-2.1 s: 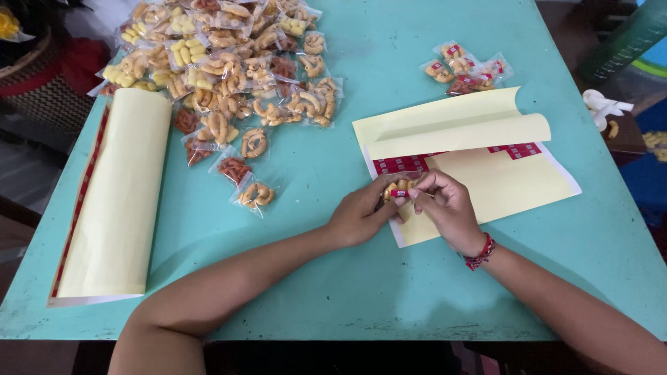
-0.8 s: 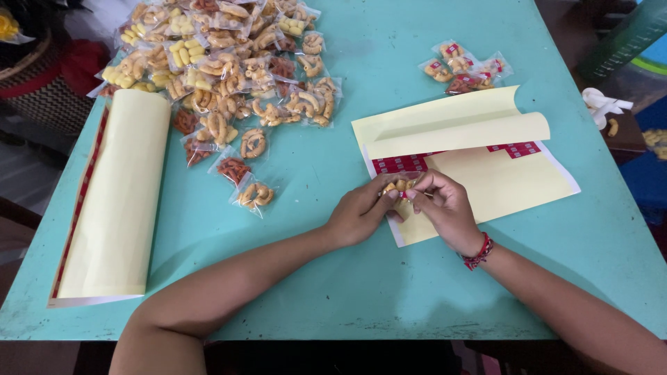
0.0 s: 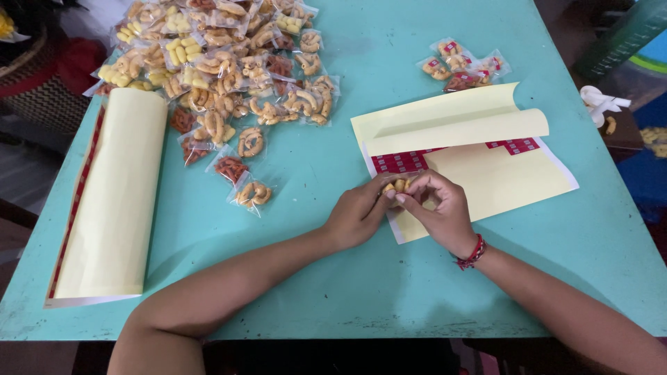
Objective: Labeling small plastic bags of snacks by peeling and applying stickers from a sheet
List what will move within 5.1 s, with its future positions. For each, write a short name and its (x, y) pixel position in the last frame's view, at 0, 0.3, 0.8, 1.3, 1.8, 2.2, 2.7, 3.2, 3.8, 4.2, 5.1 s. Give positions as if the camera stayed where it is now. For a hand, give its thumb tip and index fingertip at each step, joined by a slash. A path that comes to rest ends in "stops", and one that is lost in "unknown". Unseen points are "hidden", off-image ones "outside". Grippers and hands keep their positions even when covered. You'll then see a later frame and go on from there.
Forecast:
clear bag of tan curly snacks: (397, 187) (398, 189) (404, 196) (405, 196) (402, 197) (400, 195) (407, 195) (399, 199) (391, 201) (396, 202) (473, 28)
yellow sheet of red stickers: (464, 161) (464, 161) (464, 161) (464, 161) (464, 161) (464, 161) (464, 161) (464, 161) (464, 161) (464, 161) (459, 181)
left hand: (394, 189)/(404, 173) (392, 186)/(407, 171) (390, 190)/(404, 172) (401, 198)/(410, 173) (391, 192)/(409, 170) (396, 194)/(406, 176) (393, 184)/(413, 173) (400, 197)/(412, 178) (396, 195)/(410, 178) (394, 198)/(405, 183) (400, 257)/(410, 209)
right hand: (398, 196)/(407, 195) (398, 194)/(407, 194) (396, 195)/(412, 188) (401, 194)/(405, 182) (409, 189)/(407, 183) (401, 200)/(402, 183) (406, 195)/(406, 185) (406, 196)/(408, 187) (408, 192)/(409, 187) (406, 197)/(407, 193) (487, 30)/(493, 37)

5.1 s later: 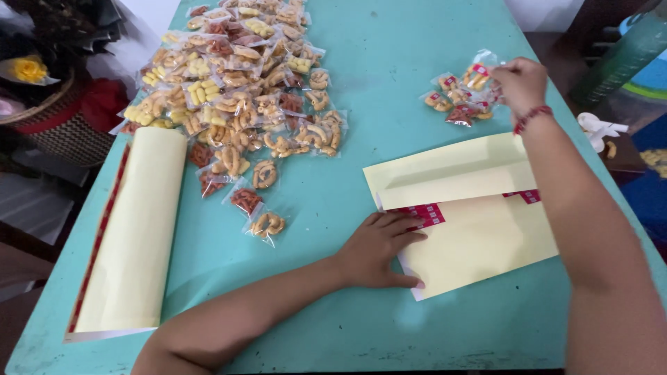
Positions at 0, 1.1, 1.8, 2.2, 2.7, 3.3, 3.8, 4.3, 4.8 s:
clear bag of tan curly snacks: (479, 73) (510, 71) stops
labeled bag of red snacks: (462, 115) (461, 102) (449, 82) (471, 100) (446, 104) (383, 93) stops
yellow sheet of red stickers: (474, 210) (472, 211) (472, 213) (473, 211) (472, 213) (474, 209) (482, 215) (490, 208) (494, 206)
left hand: (418, 285)/(425, 237) (418, 282)/(423, 238) (419, 290)/(422, 243) (419, 288)/(426, 241) (418, 289)/(421, 242) (407, 256)/(425, 250) (355, 193)/(356, 186) (404, 243)/(402, 208) (422, 247)/(412, 198)
right hand: (488, 68)/(494, 74) (474, 96)/(471, 92) (463, 71)/(465, 69) (478, 90)/(476, 90) (443, 87)/(443, 86) (414, 172)/(405, 169) (460, 232)/(457, 227) (462, 223)/(462, 218) (471, 221)/(463, 216)

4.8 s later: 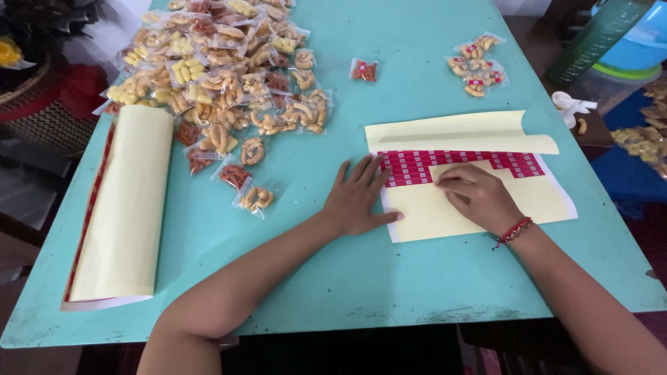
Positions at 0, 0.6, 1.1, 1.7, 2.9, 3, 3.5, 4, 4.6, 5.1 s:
left hand: (400, 216)/(391, 170) (399, 215)/(390, 171) (399, 215)/(390, 171) (399, 216)/(390, 170) (399, 215)/(389, 170) (399, 215)/(390, 170) (399, 215)/(389, 170) (400, 215)/(390, 170) (400, 216)/(391, 170) (381, 178)/(362, 164)
right hand: (446, 190)/(439, 186) (446, 189)/(438, 186) (445, 189)/(438, 186) (445, 188)/(432, 181) (442, 188)/(427, 174) (442, 188)/(433, 172) (439, 190)/(433, 182) (433, 176)/(433, 174) (436, 180)/(435, 176) (438, 176)/(441, 175)

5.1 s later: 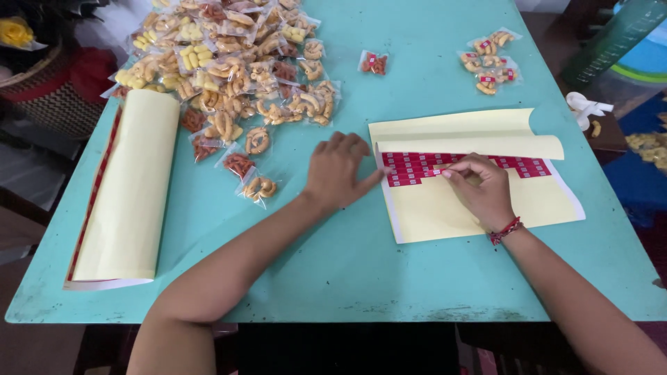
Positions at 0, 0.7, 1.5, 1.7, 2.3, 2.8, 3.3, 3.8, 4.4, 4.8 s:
small red sticker: (436, 172) (434, 173) (432, 175) (432, 175) (386, 126) (415, 122) (409, 125) (408, 128) stops
clear bag of red snacks: (238, 164) (245, 166) (286, 207) (318, 169) (383, 166) (401, 165) (386, 169) (383, 167) (387, 172) (381, 165)
clear bag of tan curly snacks: (258, 189) (258, 189) (279, 169) (298, 140) stops
left hand: (385, 172)/(366, 158) (256, 152)/(222, 149) (287, 188)/(274, 201) (317, 154)/(301, 159) (395, 174)/(386, 153) (400, 198)/(392, 164) (390, 192)/(391, 164) (395, 181)/(388, 175) (399, 189)/(390, 173) (392, 181)/(382, 167)
right hand: (444, 174)/(447, 173) (442, 173)/(446, 171) (440, 176)/(442, 174) (443, 175)/(442, 174) (396, 163)/(393, 130) (391, 175)/(420, 128) (394, 175)/(416, 132) stops

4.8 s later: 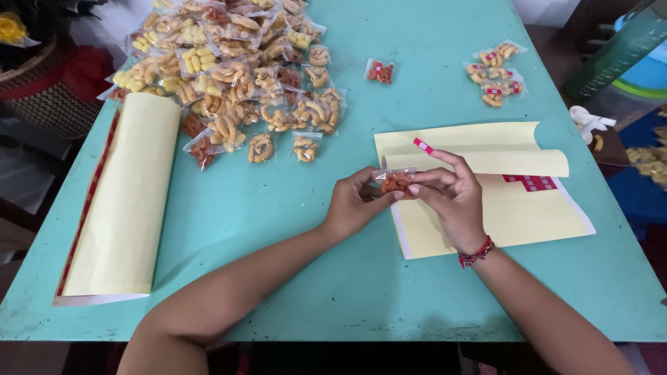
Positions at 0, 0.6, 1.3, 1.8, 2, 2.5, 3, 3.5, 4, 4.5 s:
clear bag of red snacks: (396, 182) (402, 187) (403, 186) (401, 185) (400, 185) (403, 186) (408, 181) (405, 183) (410, 182) (410, 186)
right hand: (410, 190)/(430, 150) (415, 185)/(432, 151) (416, 185)/(435, 149) (416, 185)/(436, 150) (412, 186)/(433, 152) (417, 183)/(432, 153) (424, 178)/(441, 151) (421, 180)/(436, 153) (408, 193)/(430, 149) (413, 190)/(427, 151)

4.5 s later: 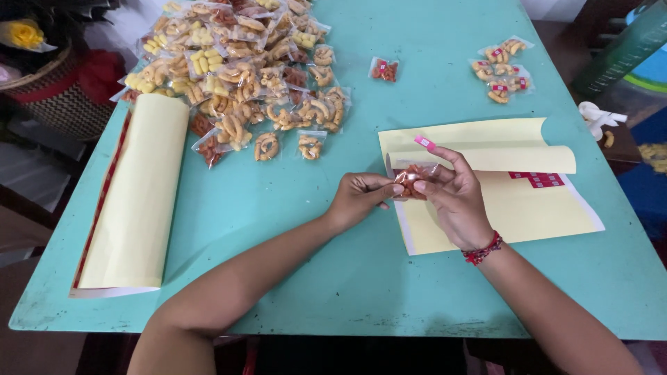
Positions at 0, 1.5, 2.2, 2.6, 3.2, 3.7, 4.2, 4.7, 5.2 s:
small red sticker: (425, 143) (420, 145) (421, 145) (417, 147) (417, 144) (414, 149) (415, 149) (418, 147) (419, 174)
clear bag of red snacks: (412, 182) (409, 182) (406, 182) (405, 189) (407, 187) (403, 190) (403, 187) (403, 186) (394, 175)
left hand: (401, 188)/(402, 184) (411, 199)/(403, 185) (410, 198)/(405, 187) (406, 202)/(403, 188) (410, 204)/(402, 185) (411, 206)/(402, 190) (406, 200)/(404, 189) (412, 202)/(409, 186) (407, 189)/(401, 180)
right hand: (415, 186)/(428, 147) (406, 193)/(425, 150) (408, 191)/(426, 151) (403, 197)/(423, 152) (400, 197)/(417, 148) (405, 197)/(422, 155) (403, 198)/(423, 155) (403, 196)/(424, 153) (430, 175)/(429, 172)

